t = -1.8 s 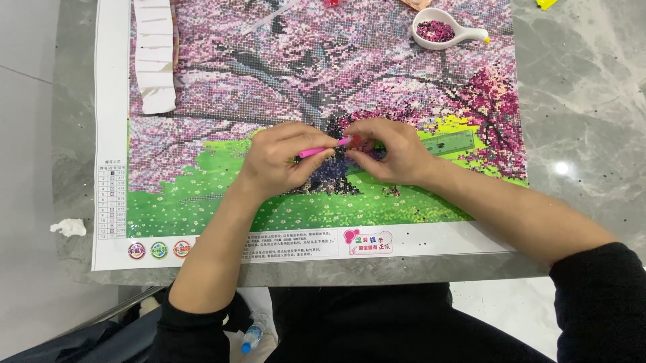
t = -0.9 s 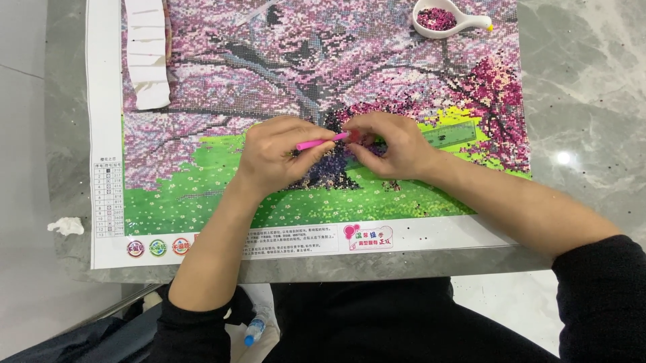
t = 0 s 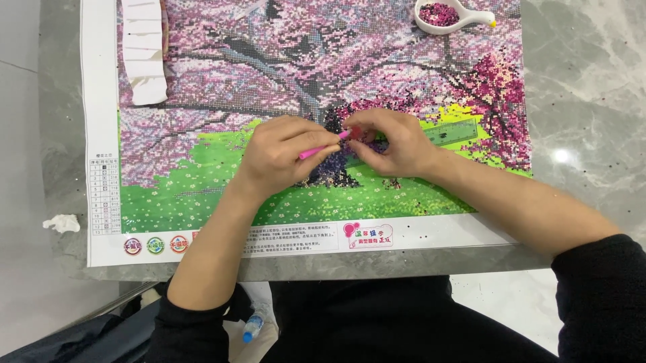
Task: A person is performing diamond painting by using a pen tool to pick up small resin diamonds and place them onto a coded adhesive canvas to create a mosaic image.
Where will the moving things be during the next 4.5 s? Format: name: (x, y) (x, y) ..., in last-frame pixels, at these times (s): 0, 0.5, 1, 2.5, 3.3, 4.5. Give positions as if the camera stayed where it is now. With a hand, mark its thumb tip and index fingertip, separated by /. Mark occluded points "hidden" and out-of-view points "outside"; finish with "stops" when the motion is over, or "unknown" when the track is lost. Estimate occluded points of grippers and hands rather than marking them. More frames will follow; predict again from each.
pink diamond painting pen: (321, 147) (318, 146) (316, 147) (333, 135) (333, 136) (322, 155)
left hand: (337, 143)/(339, 143) (333, 140)/(338, 142) (328, 141)/(336, 149) (332, 137)/(332, 130) (332, 137)/(332, 134) (329, 156)/(325, 145)

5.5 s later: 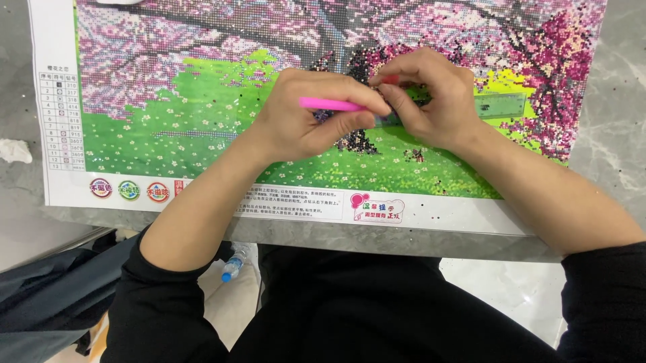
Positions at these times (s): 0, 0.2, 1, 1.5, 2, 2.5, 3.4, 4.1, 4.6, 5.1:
pink diamond painting pen: (338, 106) (360, 123) (404, 135) (404, 138) (380, 119) (335, 96) (339, 71) (345, 75) (343, 69) (344, 66)
left hand: (377, 120)/(385, 112) (388, 142)/(396, 135) (408, 150)/(409, 146) (408, 153)/(409, 149) (403, 142)/(411, 138) (351, 123)/(349, 100) (365, 84)/(367, 74) (369, 87)/(377, 77) (369, 84)/(377, 73) (369, 85)/(371, 69)
right hand: (382, 83)/(380, 77) (385, 78)/(382, 74) (389, 75)/(384, 71) (387, 77)/(383, 70) (386, 76)/(380, 73) (381, 80)/(372, 90) (369, 106)/(374, 85) (382, 97)/(379, 90) (381, 102)/(372, 92) (381, 108)/(373, 96)

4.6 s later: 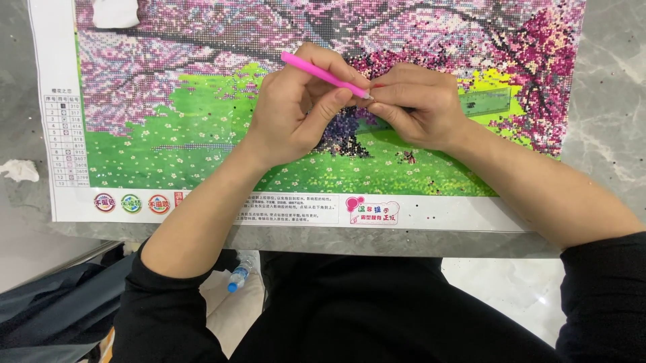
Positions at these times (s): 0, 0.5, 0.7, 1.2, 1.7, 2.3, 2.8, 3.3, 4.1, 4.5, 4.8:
pink diamond painting pen: (326, 77) (326, 74) (327, 82) (331, 86) (330, 85) (321, 77) (304, 103) hidden hidden (372, 152) (373, 155)
left hand: (351, 89)/(359, 79) (351, 90)/(352, 75) (352, 96)/(358, 83) (356, 99)/(361, 87) (356, 99)/(359, 86) (348, 90)/(350, 80) (329, 144)/(340, 140) (269, 296)/(299, 304) (274, 338)/(269, 324) (368, 162)/(368, 158) (366, 168)/(367, 162)
right hand: (368, 106)/(359, 97) (368, 112)/(360, 101) (367, 110)/(362, 102) (365, 110)/(361, 103) (364, 109)/(362, 104) (359, 129)/(358, 101) (356, 118)/(357, 104) (367, 102)/(364, 98) (363, 98)/(363, 95) stops

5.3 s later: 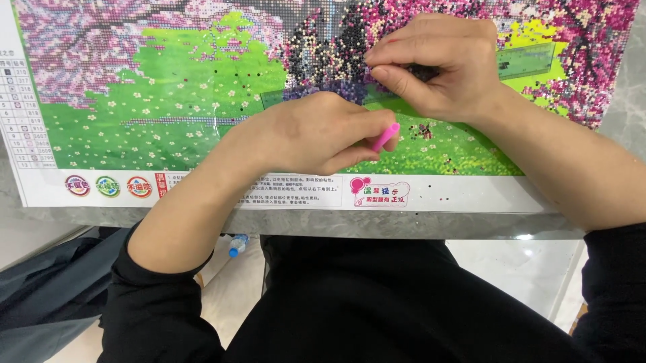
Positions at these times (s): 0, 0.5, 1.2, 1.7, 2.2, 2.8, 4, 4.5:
pink diamond painting pen: (386, 137) (379, 116) (338, 109) (319, 42) (329, 41) (324, 36) (348, 61) (342, 60)
left hand: (376, 153)/(374, 145) (387, 154)/(386, 140) (370, 155)/(360, 123) (364, 60)/(354, 49) (370, 57)/(358, 45) (365, 49)/(353, 38) (352, 91)/(347, 79) (354, 87)/(350, 77)
right hand: (370, 65)/(370, 60) (371, 67)/(370, 62) (372, 66)/(371, 61) (372, 84)/(368, 67) (371, 78)/(374, 71) (371, 77)/(371, 69) (370, 73)/(367, 68) (370, 71)/(367, 68)

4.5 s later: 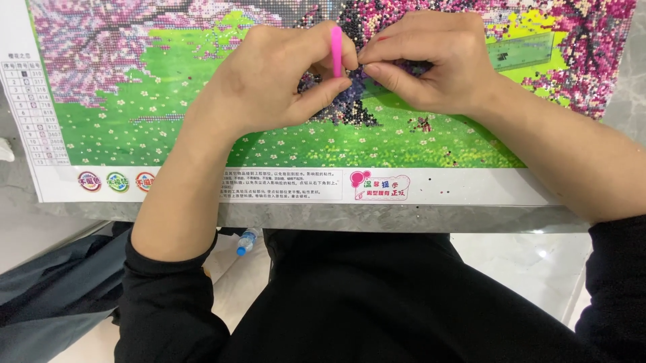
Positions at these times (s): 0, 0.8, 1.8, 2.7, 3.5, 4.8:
pink diamond painting pen: (336, 52) (299, 55) (299, 53) (313, 19) (329, 26) (344, 33)
small red wax piece: (382, 40) (383, 41) (381, 48) (389, 21) (399, 15) (390, 29)
transparent green ruler: (520, 52) (520, 52) (520, 52) (390, 100) (400, 102) (393, 103)
left hand: (349, 79)/(343, 69) (331, 84)/(318, 54) (322, 70)/(314, 48) (335, 30)/(329, 24) (355, 48)/(351, 31) (361, 50)/(353, 45)
right hand: (364, 63)/(362, 61) (365, 68)/(363, 62) (362, 88)/(359, 70) (376, 39)/(367, 36) (394, 20)/(388, 20) (400, 39)/(374, 65)

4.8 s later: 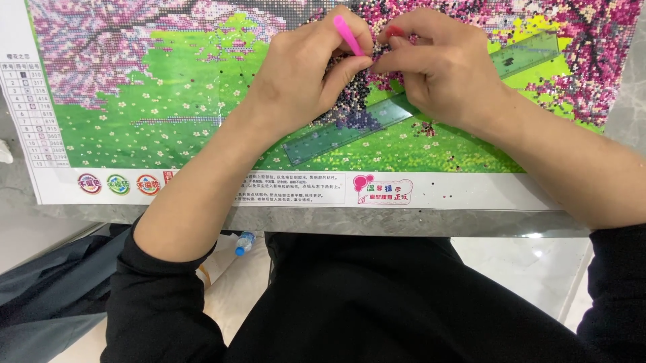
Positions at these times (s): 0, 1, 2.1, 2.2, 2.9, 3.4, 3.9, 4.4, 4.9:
pink diamond painting pen: (349, 37) (339, 27) (323, 34) (323, 37) (383, 135) (387, 131) (388, 139) (385, 140) (389, 120)
small red wax piece: (395, 32) (389, 42) (390, 39) (391, 44) (390, 42) (387, 45) (385, 46) (383, 48) (378, 50)
left hand: (366, 54)/(358, 49) (365, 50)/(359, 46) (364, 44)/(359, 35) (364, 44)/(357, 40) (405, 138)/(422, 132) (403, 137)/(419, 131) (402, 139)/(419, 135) (403, 140)/(422, 135) (405, 127)/(419, 125)
right hand: (404, 42)/(378, 69) (398, 57)/(374, 68) (394, 45)/(400, 51) (387, 52)/(403, 47) (385, 52)/(399, 49) (384, 56)/(396, 56) (386, 57)/(394, 55) (387, 58)/(391, 60) (383, 55)/(385, 69)

